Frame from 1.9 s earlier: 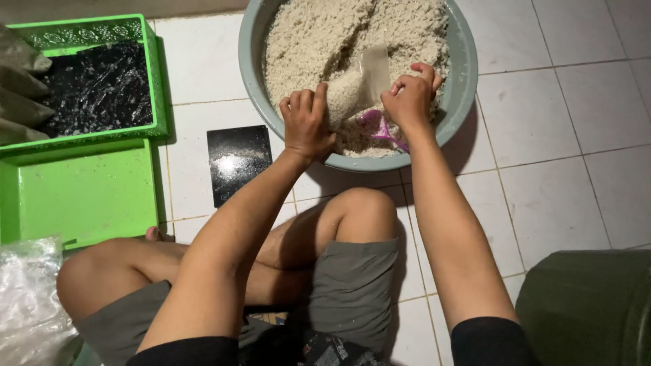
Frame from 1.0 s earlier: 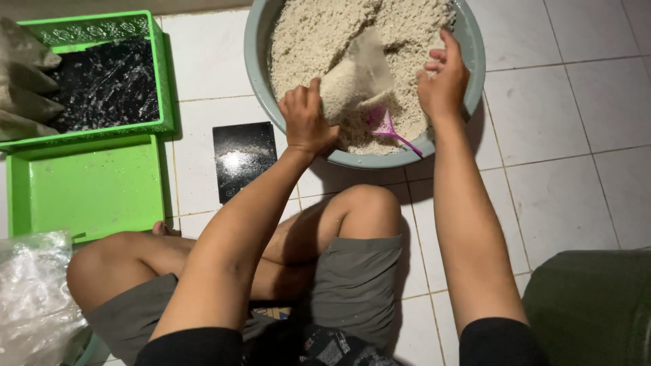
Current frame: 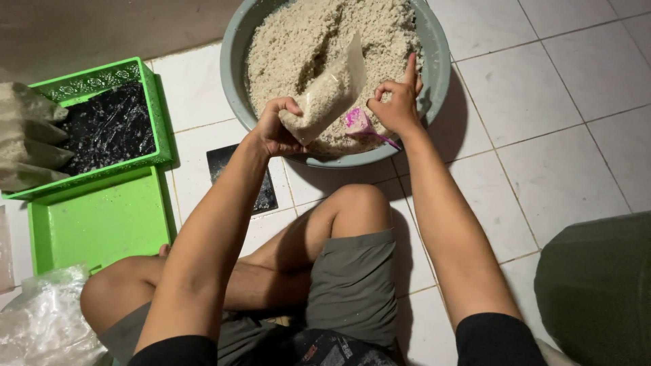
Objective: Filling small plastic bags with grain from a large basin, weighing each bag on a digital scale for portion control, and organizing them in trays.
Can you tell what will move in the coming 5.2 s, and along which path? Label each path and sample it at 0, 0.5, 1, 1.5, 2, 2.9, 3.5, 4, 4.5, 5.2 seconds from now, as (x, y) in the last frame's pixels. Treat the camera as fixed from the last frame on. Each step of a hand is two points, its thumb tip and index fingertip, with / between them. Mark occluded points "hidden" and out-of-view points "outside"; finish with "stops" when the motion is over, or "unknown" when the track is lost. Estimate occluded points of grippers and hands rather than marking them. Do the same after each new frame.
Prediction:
clear plastic bag of grain: (325, 97) (332, 108) (331, 104) (374, 62) (388, 51) (388, 67) (393, 67) (384, 75) (379, 90) (396, 91)
left hand: (299, 110)/(319, 113) (307, 116)/(321, 119) (310, 122)/(318, 122) (386, 91)/(355, 29) (340, 62)/(323, 41) (367, 90)/(341, 65) (359, 84)/(333, 58) (337, 56)/(352, 76) (342, 75)/(335, 89) (339, 75)/(333, 52)
right hand: (374, 101)/(378, 105) (374, 94)/(387, 52) (395, 67)/(391, 59) (396, 63)/(386, 65) (438, 39)/(423, 35) (418, 56)/(400, 68) (424, 72)/(404, 77) (404, 79)/(392, 72) (399, 74)/(392, 85) (428, 90)/(410, 87)

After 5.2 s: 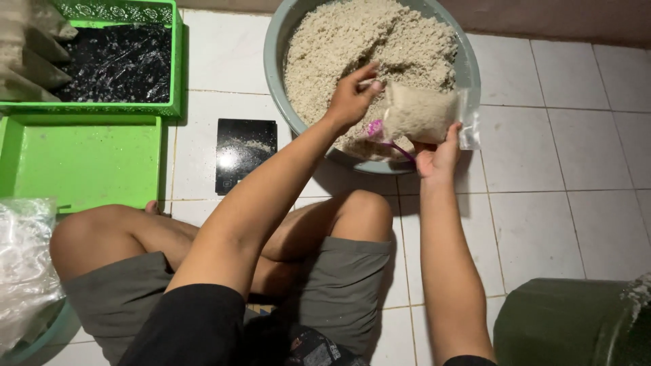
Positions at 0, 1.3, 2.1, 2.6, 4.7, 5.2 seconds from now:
clear plastic bag of grain: (427, 115) (433, 111) (416, 98) (272, 173) hidden outside
left hand: (380, 85)/(380, 61) (390, 111)/(379, 106) (386, 99)/(376, 87) (253, 153)/(258, 134) unknown
right hand: (460, 123)/(441, 114) (467, 119)/(452, 133) (450, 91)/(453, 95) (296, 163)/(286, 154) (229, 188)/(231, 166) (220, 177)/(227, 158)

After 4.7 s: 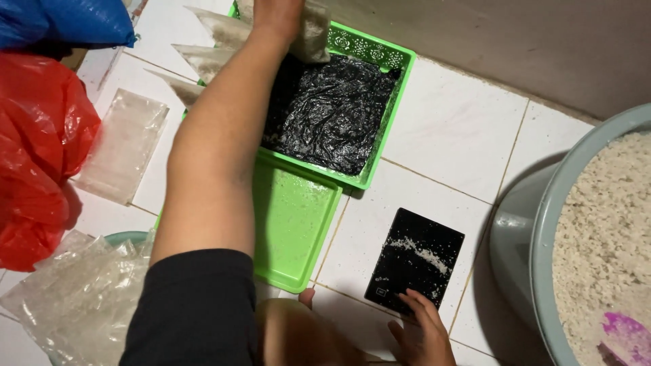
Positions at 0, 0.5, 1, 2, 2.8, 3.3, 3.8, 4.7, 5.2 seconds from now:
clear plastic bag of grain: hidden (333, 41) (287, 92) stops
right hand: (390, 330)/(400, 301) (394, 327)/(405, 299) outside outside outside outside outside outside outside

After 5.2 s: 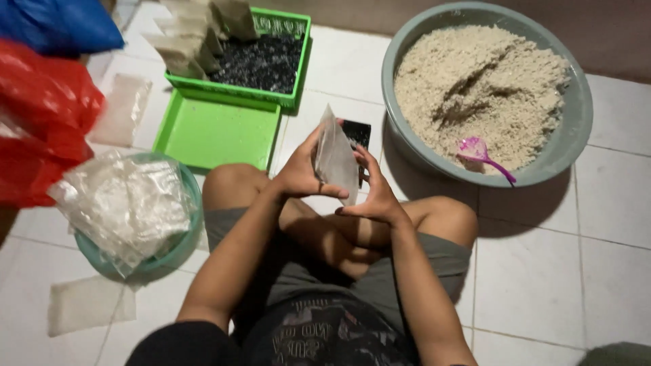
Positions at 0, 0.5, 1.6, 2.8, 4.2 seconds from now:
clear plastic bag: (337, 163) (335, 163) (354, 184) (401, 136) (443, 118)
purple plastic scoop: (479, 154) (479, 154) (479, 154) (479, 154) (528, 118)
left hand: (346, 201)/(337, 119) (347, 215)/(333, 126) (360, 231)/(351, 151) (433, 171)/(413, 90) (458, 157)/(445, 82)
right hand: (337, 212)/(359, 146) (332, 220)/(356, 155) (341, 198)/(350, 155) (463, 199)/(495, 175) (533, 151)/(530, 152)

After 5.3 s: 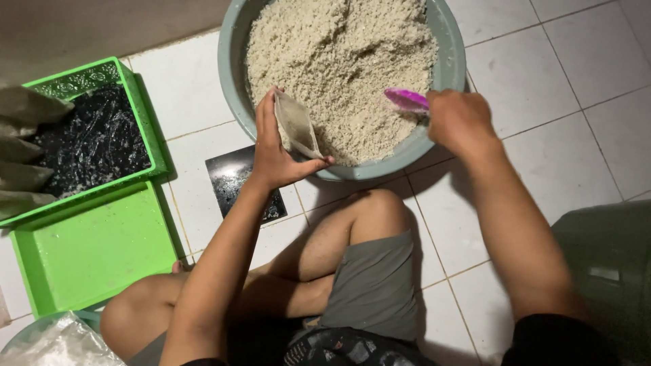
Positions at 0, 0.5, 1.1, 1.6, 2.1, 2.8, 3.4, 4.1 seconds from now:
clear plastic bag: (297, 127) (302, 120) (304, 117) (305, 119) (311, 117) (327, 95) (320, 95) (312, 106)
purple plastic scoop: (407, 100) (368, 133) (375, 129) (366, 135) (366, 137) (393, 79) (403, 76) (371, 129)
left hand: (335, 161)/(275, 90) (334, 149)/(282, 89) (338, 145)/(287, 87) (335, 147)/(290, 94) (338, 142)/(297, 93) (352, 125)/(304, 69) (351, 124)/(293, 67) (342, 138)/(285, 77)
right hand: (440, 122)/(438, 112) (387, 137)/(387, 145) (399, 139)/(401, 142) (391, 140)/(392, 149) (392, 141)/(388, 142) (432, 102)/(431, 88) (442, 100)/(437, 92) (404, 137)/(398, 134)

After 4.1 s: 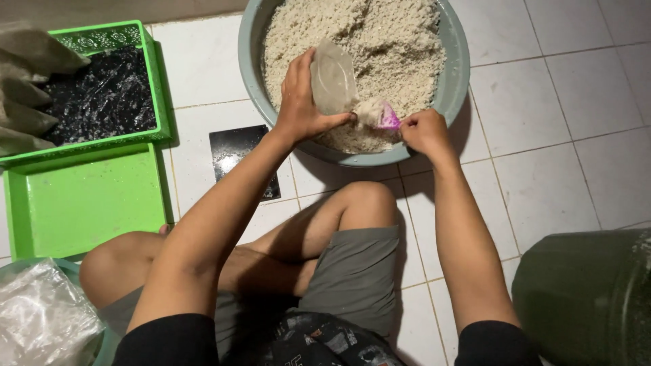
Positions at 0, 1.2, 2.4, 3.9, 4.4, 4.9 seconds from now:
clear plastic bag: (333, 79) (344, 72) (340, 73) (330, 79) (329, 79) (337, 68)
purple plastic scoop: (380, 115) (370, 59) (391, 111) (395, 100) (381, 103) (401, 56)
left hand: (354, 115)/(314, 47) (362, 106)/(321, 41) (360, 107)/(323, 47) (350, 112)/(302, 48) (350, 115)/(301, 48) (354, 101)/(308, 37)
right hand: (408, 129)/(402, 126) (409, 82)/(405, 82) (418, 125)/(413, 124) (412, 114)/(418, 119) (403, 118)/(403, 117) (431, 87)/(432, 75)

